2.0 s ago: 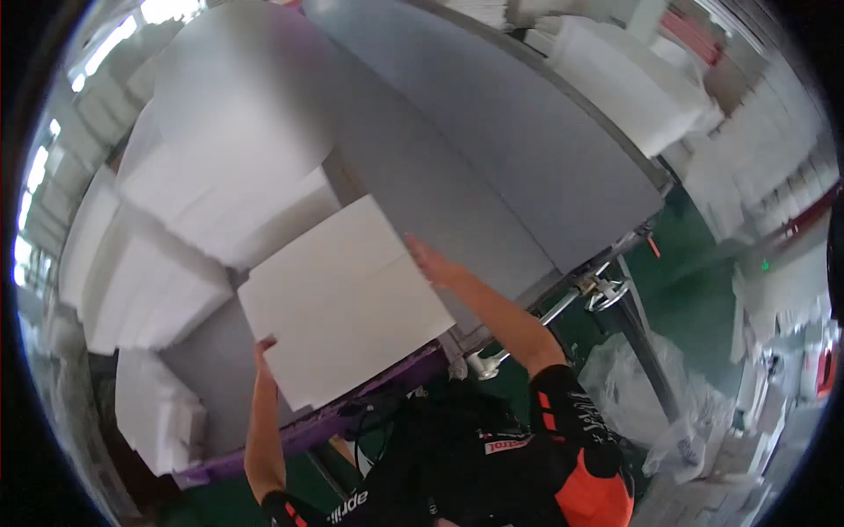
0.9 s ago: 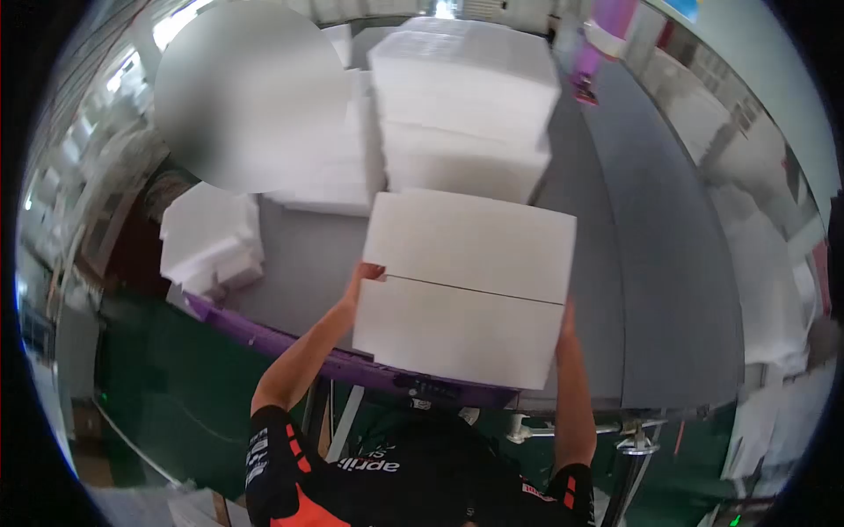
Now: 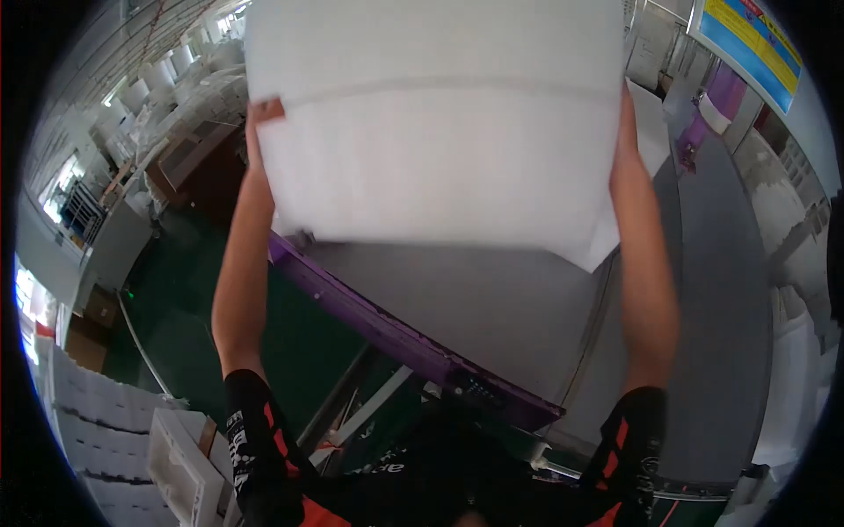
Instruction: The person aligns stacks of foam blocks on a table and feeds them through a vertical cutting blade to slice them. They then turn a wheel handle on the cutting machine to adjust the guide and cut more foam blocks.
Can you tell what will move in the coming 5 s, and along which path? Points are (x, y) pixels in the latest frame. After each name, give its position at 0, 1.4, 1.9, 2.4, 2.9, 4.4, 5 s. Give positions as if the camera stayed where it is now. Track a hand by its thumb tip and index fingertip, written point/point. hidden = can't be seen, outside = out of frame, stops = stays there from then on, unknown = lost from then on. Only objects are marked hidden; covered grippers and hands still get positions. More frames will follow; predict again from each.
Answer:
stack of white foam blocks: (435, 112) (411, 49) (407, 67) stops
bundle of white foam sheets: (314, 194) (314, 194) (308, 186) (308, 188) (309, 197) (527, 340) (527, 341)
bundle of white foam sheets: (313, 155) (313, 155) (313, 155) (313, 155) (306, 155) (446, 205) (533, 273)
left hand: (270, 107)/(293, 95) (327, 47)/(342, 48) (279, 170)/(266, 166) (258, 195)/(251, 202) (323, 164)/(325, 147) (408, 229)/(418, 196) (464, 284)/(461, 272)
right hand: (608, 72)/(577, 71) (509, 27)/(518, 9) (379, 187)/(382, 173) (344, 180)/(355, 188) (349, 194)/(351, 205) (450, 360)/(468, 339) (604, 285)/(608, 284)

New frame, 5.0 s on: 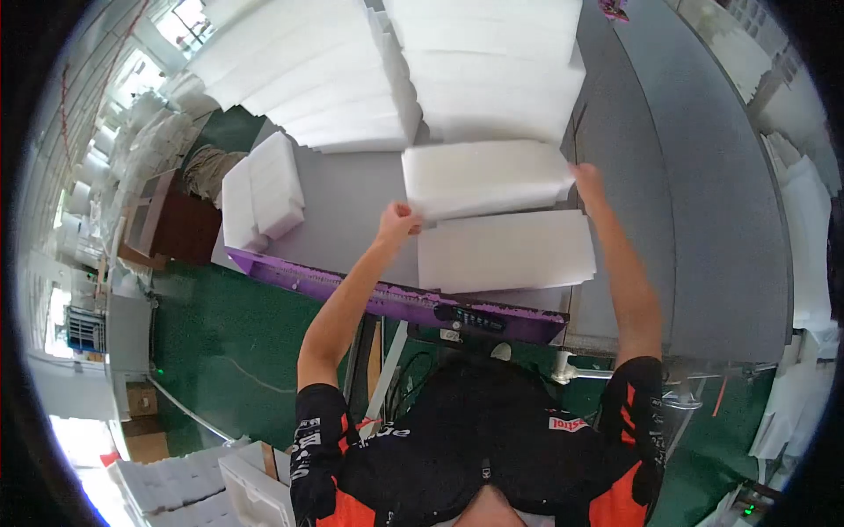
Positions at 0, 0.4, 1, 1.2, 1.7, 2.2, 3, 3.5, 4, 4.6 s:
bundle of white foam sheets: (508, 250) (508, 250) (508, 250) (504, 264) (510, 267) (500, 263) (484, 273) (484, 273) (484, 273) hidden
bundle of white foam sheets: (488, 178) (488, 180) (463, 104) (495, 108) (524, 185) (516, 191) (486, 187) (486, 187) (486, 187) hidden
double stack of white foam blocks: (261, 192) (261, 192) (261, 192) (261, 192) (261, 192) (261, 192) (261, 192) (217, 192) (161, 175) (567, 209)
left hand: (416, 217)/(409, 206) (415, 215)/(414, 208) (394, 132)/(373, 85) (481, 126)/(519, 90) (533, 175)/(545, 154) (454, 202)/(448, 192) (229, 233)/(227, 239) (211, 229)/(216, 228) (175, 283)/(161, 274) (438, 104)/(463, 92)
right hand: (570, 167)/(575, 164) (569, 180)/(564, 181) (547, 192)/(547, 187) (534, 223)/(537, 218) (610, 216)/(607, 211) (588, 240)/(589, 229) (321, 188)/(323, 182) (261, 175)/(275, 170) (249, 225)/(249, 194) (452, 298)/(434, 314)

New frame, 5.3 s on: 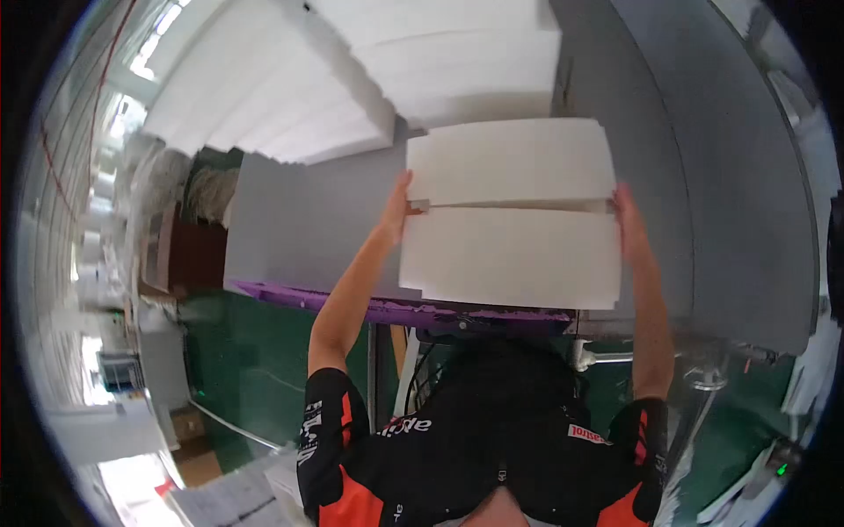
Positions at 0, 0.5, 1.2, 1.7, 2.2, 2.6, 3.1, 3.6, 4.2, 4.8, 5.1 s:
double stack of white foam blocks: (509, 211) (511, 218) (510, 218) (508, 214) (511, 219) (512, 222) (510, 222) (508, 217) (512, 215) (486, 213) (486, 210)
left hand: (410, 175)/(428, 182) (406, 187)/(437, 202) (414, 192)/(431, 204) (412, 175)/(421, 176) (501, 126)/(494, 130) (502, 128)/(493, 133) (501, 125)/(488, 134) stops
right hand: (624, 188)/(607, 190) (619, 211)/(606, 218) (609, 219)/(603, 209) (599, 216)/(600, 205) (602, 212)/(600, 207) (623, 238)/(618, 231) (598, 312)/(606, 280) (594, 311)/(602, 283) (599, 311)/(604, 283) (646, 302)/(621, 284) (647, 301)/(627, 284)

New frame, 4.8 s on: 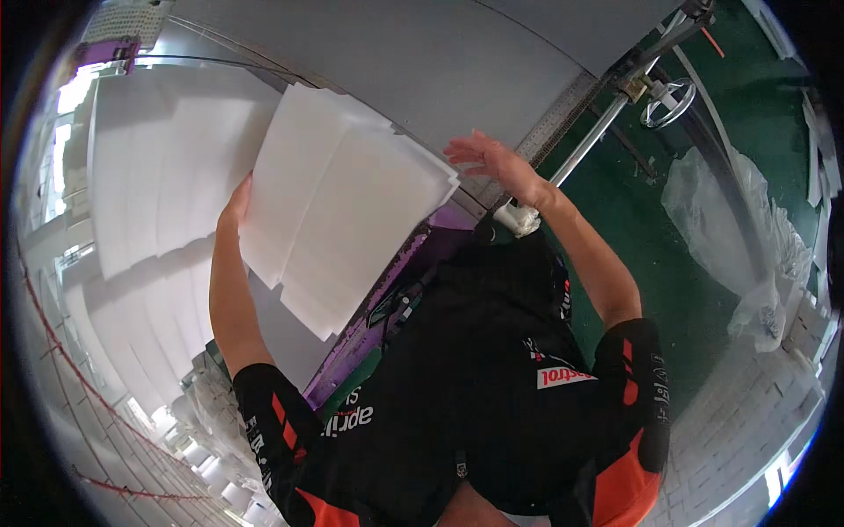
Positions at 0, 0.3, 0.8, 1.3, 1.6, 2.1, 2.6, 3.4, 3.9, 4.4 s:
double stack of white foam blocks: (343, 204) (341, 202) (332, 204) (326, 208) (330, 201) (324, 205) (329, 206) (333, 206) (338, 201) (322, 204)
left hand: (257, 169)/(268, 176) (255, 168)/(266, 176) (253, 170)/(261, 170) (253, 172)/(261, 172) (251, 171)/(263, 173) (224, 215)/(241, 212) (285, 278)/(301, 264) (245, 172)/(255, 172) (258, 168)/(269, 179) (257, 151)/(267, 156)
right hand: (477, 135)/(450, 144) (474, 136)/(450, 139) (306, 264)/(282, 229) (293, 147)/(300, 109) (309, 95)/(322, 112) (293, 147)/(306, 111) (309, 230)/(298, 189) (309, 229)/(301, 186) unknown

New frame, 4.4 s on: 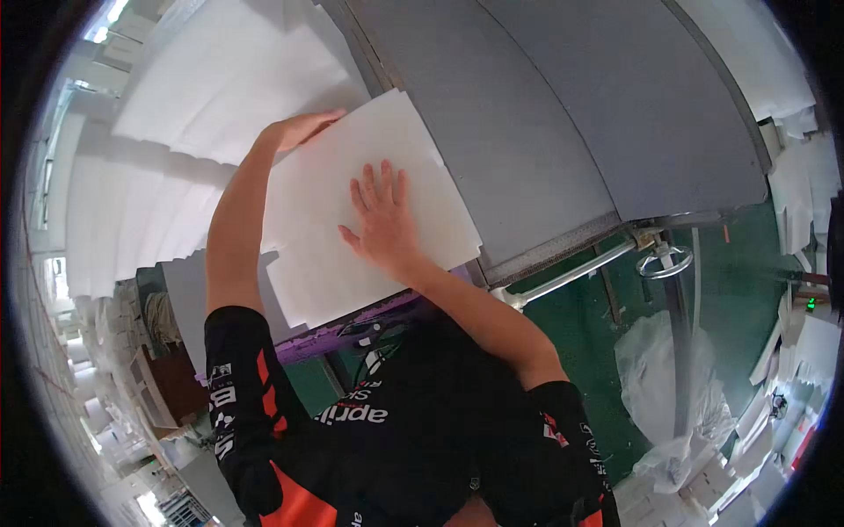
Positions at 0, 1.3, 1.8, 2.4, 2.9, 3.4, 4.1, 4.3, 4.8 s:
grey sliding table with purple fence: (195, 296) (196, 301) (198, 311) (202, 329) (209, 323) (212, 328) (202, 320) (199, 308) (200, 291)
left hand: (338, 125)/(334, 134) (349, 145)/(346, 142) (353, 141)/(352, 143) (353, 118)/(352, 117) (356, 53)/(362, 72) (334, 93)/(348, 124) (331, 110)/(335, 121) (334, 116)/(333, 118) (334, 121)/(331, 123)

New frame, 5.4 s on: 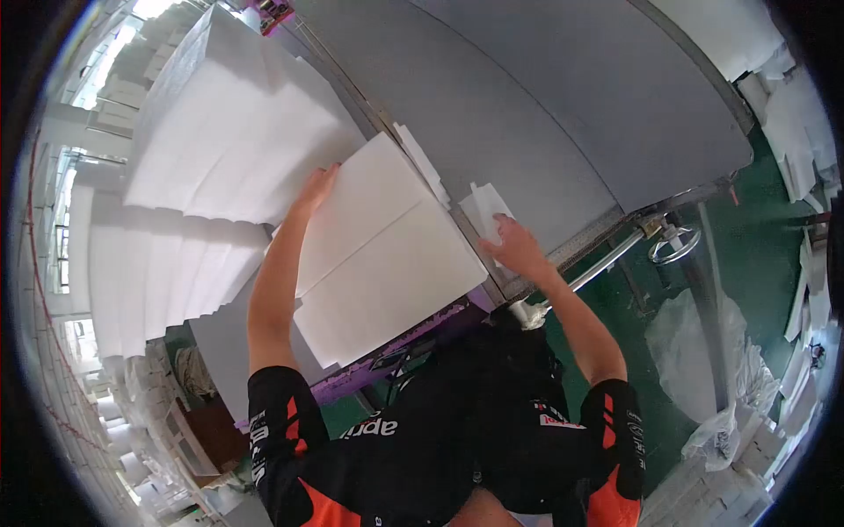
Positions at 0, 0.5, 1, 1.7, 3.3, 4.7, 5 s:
double stack of white foam blocks: (382, 250) (380, 250) (383, 246) (382, 249) (400, 232) (360, 260) (383, 242)
small white foam offcut: (491, 221) (496, 224) (427, 146) (479, 113) (743, 380) hidden hidden
left hand: (335, 166)/(330, 187) (336, 165)/(337, 184) (334, 165)/(330, 184) (333, 166)/(332, 186) (440, 167)/(432, 160) (297, 300)/(316, 292) (313, 286)/(329, 275)
right hand: (487, 239)/(497, 224) (501, 243)/(516, 228) (421, 155)/(454, 148) (487, 125)/(480, 126) (742, 398)/(742, 388) (421, 205)/(427, 198) (449, 179)/(449, 187)

